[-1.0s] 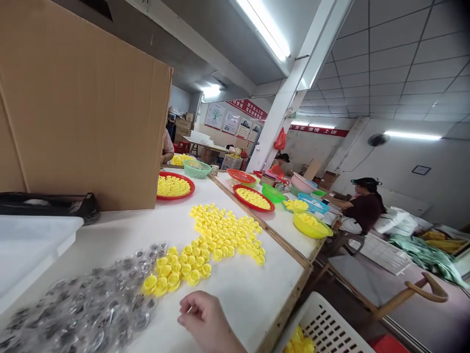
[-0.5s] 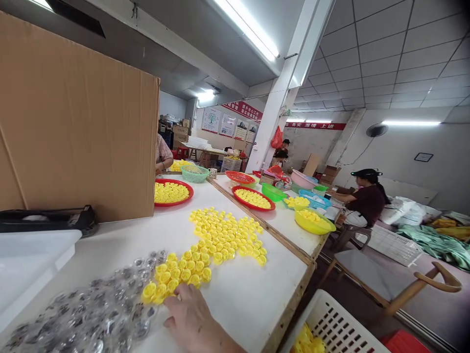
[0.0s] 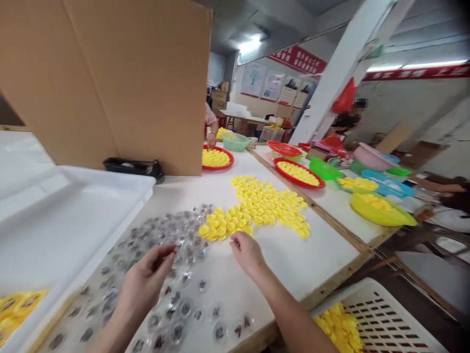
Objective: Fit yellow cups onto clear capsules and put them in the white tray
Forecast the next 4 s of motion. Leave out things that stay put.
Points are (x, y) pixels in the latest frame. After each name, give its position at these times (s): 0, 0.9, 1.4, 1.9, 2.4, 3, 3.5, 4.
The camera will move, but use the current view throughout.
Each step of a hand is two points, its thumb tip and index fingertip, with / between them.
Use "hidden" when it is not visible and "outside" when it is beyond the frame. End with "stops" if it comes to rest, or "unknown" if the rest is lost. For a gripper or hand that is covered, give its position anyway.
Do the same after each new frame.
yellow plastic cup: (222, 237) (226, 244) (196, 276) (177, 273) (160, 254) (167, 261) (181, 273) (179, 275)
clear capsule: hidden hidden hidden hidden (204, 282) (207, 288) (196, 270) (189, 270)
right hand: (232, 244)/(230, 242) (233, 248)/(225, 240) (189, 299)/(196, 279) (209, 270)/(208, 260) (205, 288)/(196, 282) (211, 292)/(206, 291) (201, 277)/(195, 265) (196, 278)/(187, 268)

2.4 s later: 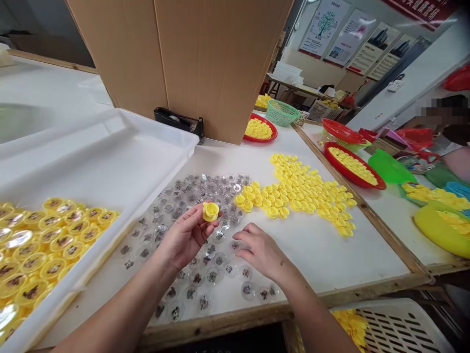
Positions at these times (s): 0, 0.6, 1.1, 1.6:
yellow plastic cup: (211, 211) (216, 218) (232, 235) (230, 235)
clear capsule: (239, 245) (242, 251) (242, 235) (235, 233)
left hand: (204, 211)/(210, 204) (212, 216)/(217, 211) (231, 235)/(232, 226) (236, 236)/(234, 229)
right hand: (240, 250)/(233, 243) (245, 256)/(242, 254) (246, 243)/(242, 230) (242, 242)/(233, 231)

